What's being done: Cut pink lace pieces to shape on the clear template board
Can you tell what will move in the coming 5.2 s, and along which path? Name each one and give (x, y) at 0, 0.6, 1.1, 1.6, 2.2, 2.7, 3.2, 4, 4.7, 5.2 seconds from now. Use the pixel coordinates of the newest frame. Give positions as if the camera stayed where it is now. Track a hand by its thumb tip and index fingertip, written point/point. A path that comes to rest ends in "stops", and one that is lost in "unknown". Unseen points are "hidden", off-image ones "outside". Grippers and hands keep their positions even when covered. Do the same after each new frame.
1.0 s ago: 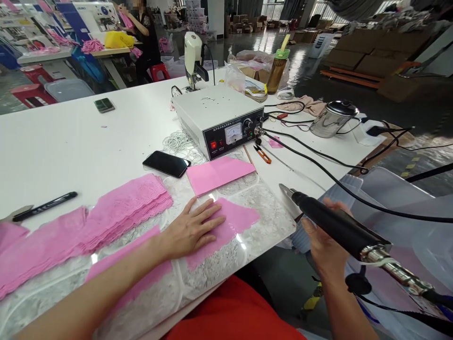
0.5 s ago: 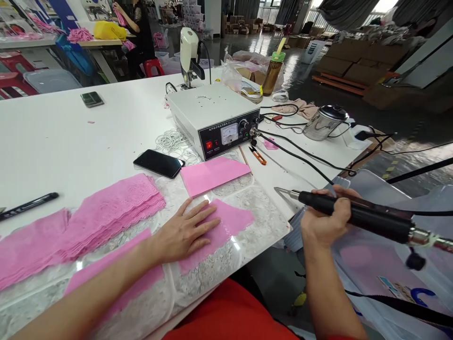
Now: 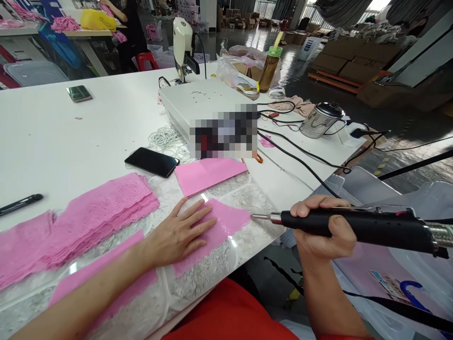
black handheld ultrasonic cutter: (361, 227) (355, 224) (350, 230) (288, 267) (246, 305) (244, 305) (238, 300) (236, 305) (221, 300) (192, 306)
left hand: (205, 241)/(217, 220) (205, 240)/(218, 220) (207, 244)/(217, 222) (199, 252)/(208, 226) (185, 273)/(194, 242) (187, 269)/(194, 242) (189, 267)/(196, 240) (190, 268)/(195, 241) (116, 311)/(140, 283) (114, 327)/(134, 293)
right hand: (329, 215)/(323, 209) (321, 215)/(315, 210) (326, 220)/(322, 213) (289, 254)/(283, 249) (222, 303)/(215, 277) (225, 304)/(215, 279) (220, 299)/(211, 276) (215, 305)/(209, 283) (206, 301)/(197, 278) (179, 302)/(172, 279)

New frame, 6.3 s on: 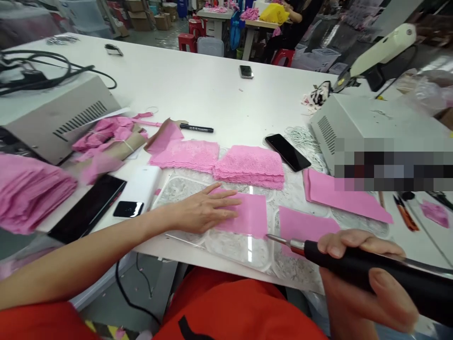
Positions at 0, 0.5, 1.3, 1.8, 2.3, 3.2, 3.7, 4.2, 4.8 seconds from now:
black handheld ultrasonic cutter: (393, 274) (332, 257) (238, 232) (234, 231) (267, 223) (276, 184) (283, 183) (378, 205) (371, 203)
left hand: (222, 222)/(238, 219) (197, 213)/(207, 211) (193, 216)/(203, 213) (192, 217)/(203, 214) (192, 214)/(203, 211) (202, 216)/(214, 206) (201, 213)/(215, 204) (199, 208)/(215, 201) (200, 208)/(215, 201)

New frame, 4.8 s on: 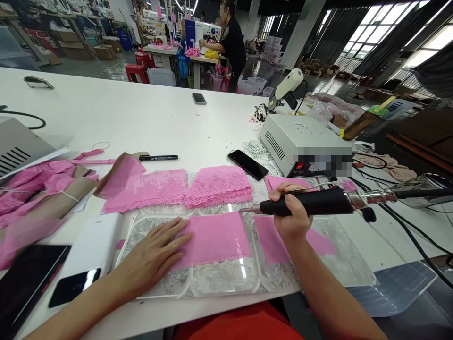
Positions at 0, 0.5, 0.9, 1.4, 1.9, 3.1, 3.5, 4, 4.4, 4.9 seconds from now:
black handheld ultrasonic cutter: (314, 203) (319, 203) (325, 211) (323, 209) (340, 226) (293, 205) (288, 205) (269, 205) (266, 204) (264, 207)
left hand: (178, 250)/(194, 235) (179, 252)/(196, 235) (203, 295)/(224, 277) (206, 296)/(225, 275) (205, 298)/(223, 278) (200, 292)/(206, 267) (200, 294)/(206, 268) (199, 295)/(202, 269) (198, 297)/(200, 270) (198, 300)/(199, 272)
right hand: (287, 196)/(287, 193) (290, 197)/(292, 195) (297, 207)/(296, 202) (295, 206)/(295, 203) (310, 223)/(307, 216) (264, 198)/(266, 196) (261, 199)/(265, 199) (241, 199)/(244, 197) (239, 201)/(242, 197) (239, 202)/(243, 200)

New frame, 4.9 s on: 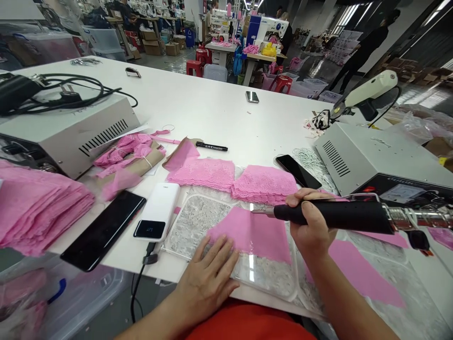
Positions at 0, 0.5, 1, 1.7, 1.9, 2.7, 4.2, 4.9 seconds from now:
black handheld ultrasonic cutter: (338, 214) (307, 211) (302, 212) (292, 218) (291, 220) (276, 229) outside outside
left hand: (236, 276)/(240, 254) (227, 279)/(232, 256) (225, 279)/(230, 255) (222, 280)/(226, 256) (222, 281)/(226, 257) (220, 282)/(223, 257) (318, 303)/(317, 279) (312, 299)/(320, 278)
right hand: (303, 202)/(308, 201) (274, 202)/(279, 200) (270, 202)/(276, 202) (262, 210)/(265, 208) (261, 212)/(265, 210) (244, 221)/(248, 218) (404, 228)/(406, 225) outside

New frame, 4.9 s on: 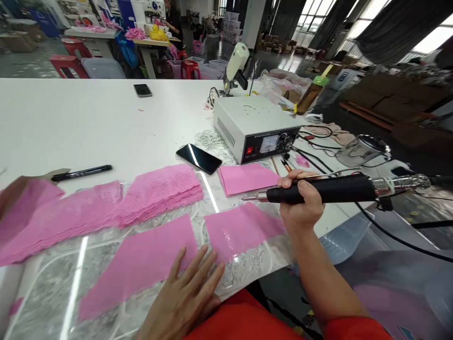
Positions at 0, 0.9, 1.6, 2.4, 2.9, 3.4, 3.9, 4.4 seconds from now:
black handheld ultrasonic cutter: (329, 191) (333, 196) (336, 197) (376, 208) (402, 228) (397, 225) (379, 218) (374, 215)
left hand: (222, 293)/(225, 267) (223, 291)/(225, 266) (222, 291)/(225, 265) (212, 285)/(223, 265) stops
right hand: (298, 184)/(299, 181) (304, 190)/(307, 189) (307, 190)/(309, 187) (340, 200)/(341, 196) (364, 217)/(364, 214) (360, 214)/(361, 213) (341, 208)/(343, 205) (338, 204)/(338, 202)

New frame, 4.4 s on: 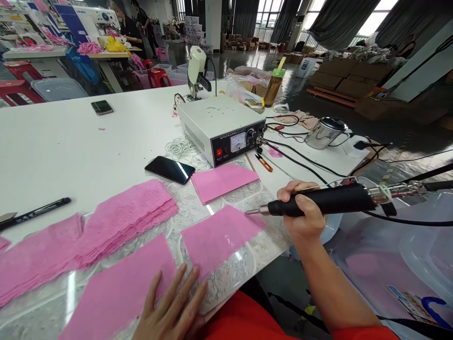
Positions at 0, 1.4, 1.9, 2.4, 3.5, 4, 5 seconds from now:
black handheld ultrasonic cutter: (328, 201) (277, 197) (266, 202) (256, 205) (249, 225) (239, 226) (246, 240)
left hand: (198, 308)/(206, 283) (208, 315)/(206, 288) (208, 317)/(205, 290) (208, 319)/(206, 292) (206, 324)/(207, 300) stops
right hand: (297, 196)/(298, 194) (251, 197)/(253, 193) (242, 202)/(243, 197) (231, 206)/(234, 201) (228, 226)/(226, 218) (217, 228)/(218, 220) (226, 245)/(222, 237)

